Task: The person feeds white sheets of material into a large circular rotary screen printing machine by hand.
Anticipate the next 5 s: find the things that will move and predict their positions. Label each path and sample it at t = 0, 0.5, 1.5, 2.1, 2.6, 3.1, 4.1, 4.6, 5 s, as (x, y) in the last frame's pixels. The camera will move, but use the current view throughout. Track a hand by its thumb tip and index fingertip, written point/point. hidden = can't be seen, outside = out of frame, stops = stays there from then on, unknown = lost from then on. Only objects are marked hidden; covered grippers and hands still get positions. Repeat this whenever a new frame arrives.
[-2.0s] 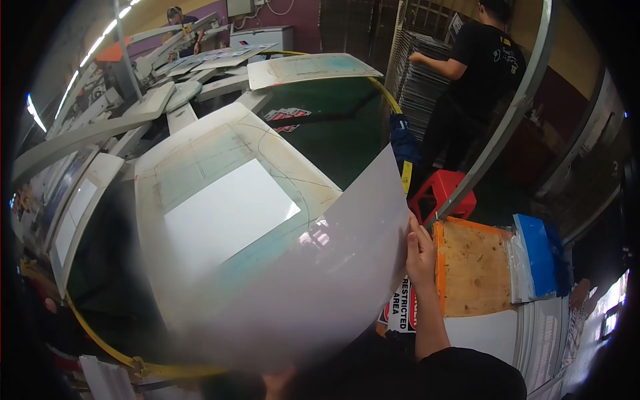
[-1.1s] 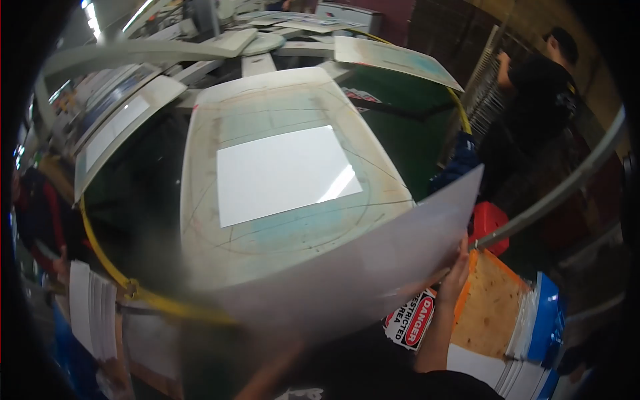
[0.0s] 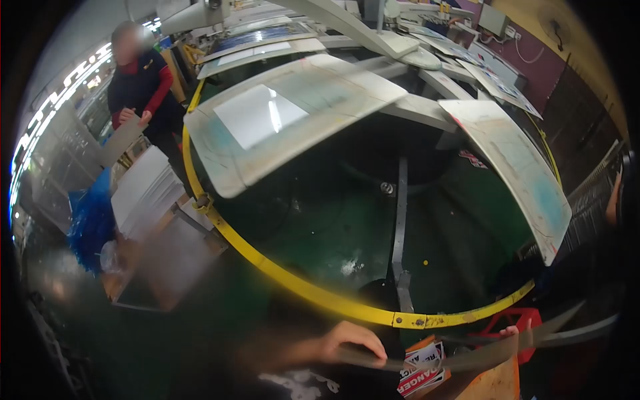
glossy white sheet: (460, 358) (406, 275) (389, 168) (383, 172) (385, 175) (387, 176) (411, 204) stops
left hand: (355, 359)/(371, 352) (328, 299)/(324, 279) (339, 189)/(332, 153) (336, 191)/(331, 158) (336, 190)/(330, 158) (336, 191)/(331, 157) (331, 307)/(322, 264) (352, 335)/(356, 298) (354, 350)/(363, 320)
right hand: (522, 340)/(527, 325) (479, 317)/(493, 308) (439, 205)/(472, 199) (432, 205)/(463, 199) (431, 207)/(460, 199) (428, 209)/(458, 202) outside outside outside

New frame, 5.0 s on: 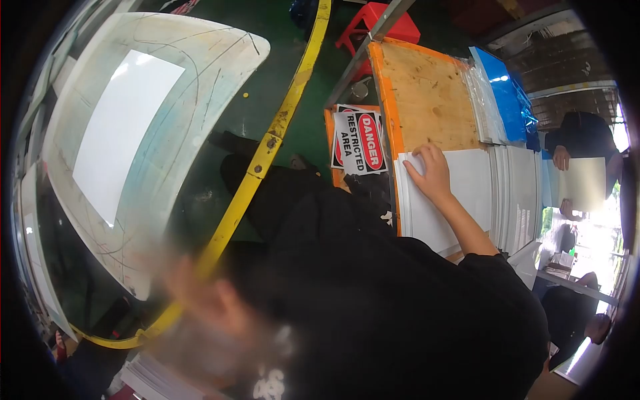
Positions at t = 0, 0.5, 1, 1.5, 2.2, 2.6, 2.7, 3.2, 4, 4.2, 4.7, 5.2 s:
glossy white sheet: (452, 200) (448, 188) (289, 98) (161, 158) (89, 151) (100, 151) (101, 152) (107, 149) (110, 139) (111, 140) (120, 130) (120, 130)
glossy white sheet: hidden hidden hidden hidden hidden hidden hidden hidden hidden hidden (423, 198) (453, 196)
left hand: (218, 279)/(183, 257) (248, 258)/(239, 240) (327, 215)/(321, 196) (272, 227)/(247, 219) (99, 204)/(69, 205) (115, 205)/(85, 200) (116, 207)/(85, 201) (117, 206)/(88, 203) (114, 205)/(90, 205) (114, 207)/(90, 206) (150, 244)/(108, 254) (257, 238)/(216, 223)
right hand: (410, 163)/(418, 157) (421, 107)/(431, 125) (137, 189)/(155, 150) unknown

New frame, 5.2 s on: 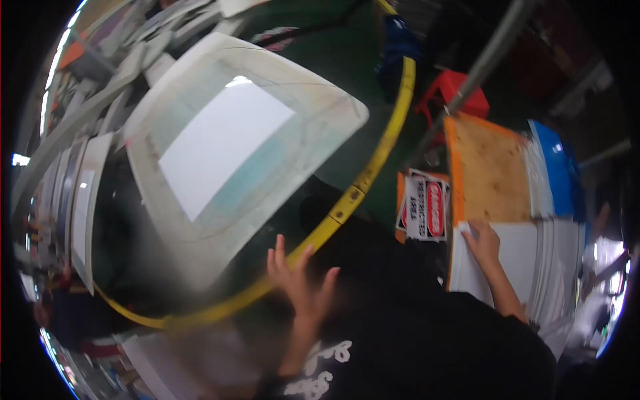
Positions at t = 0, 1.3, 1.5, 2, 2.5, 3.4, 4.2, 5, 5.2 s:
glossy white sheet: (497, 262) (484, 248) (472, 215) (331, 138) (195, 157) (186, 164) (191, 163) (190, 161) (179, 168)
left hand: (337, 267)/(309, 246) (393, 273)/(388, 249) (439, 269)/(433, 232) (333, 220)/(316, 205) (210, 203)/(186, 189) (193, 205)/(172, 196) (193, 207)/(174, 198) (189, 207)/(171, 201) (198, 215)/(172, 198)
right hand: (464, 233)/(471, 221) (476, 173)/(485, 185) (430, 132)/(429, 119) (453, 134)/(479, 104) (309, 99)/(319, 75) (254, 116)/(266, 87) (253, 120)/(266, 87) (261, 124)/(258, 113) (328, 131)/(308, 112)

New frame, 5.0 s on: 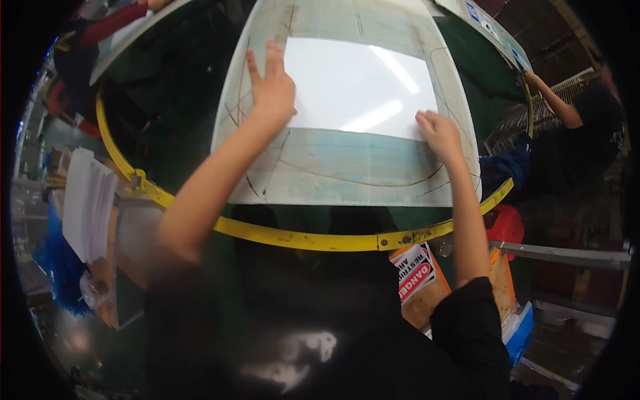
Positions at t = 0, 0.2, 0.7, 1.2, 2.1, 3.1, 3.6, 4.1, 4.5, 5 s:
glossy white sheet: (358, 87) (373, 94) (373, 94) (373, 94) (373, 94) (373, 94) (373, 94) hidden hidden hidden
glossy white sheet: hidden hidden hidden (446, 372) (478, 365) (444, 209) (377, 99) (355, 81) stops
left hand: (286, 110)/(277, 87) (306, 137)/(304, 94) (351, 302)/(359, 278) (366, 319)/(378, 301) (422, 354)/(435, 330) (393, 256)/(382, 223) (311, 135)/(287, 89) (294, 117)/(277, 79) stops
right hand: (419, 125)/(422, 112) (464, 200)/(471, 174) (441, 338)/(446, 332) (438, 338)/(443, 340) (502, 311)/(498, 316) (485, 260)/(499, 251) (445, 147)/(469, 136) (419, 117)/(447, 112) stops

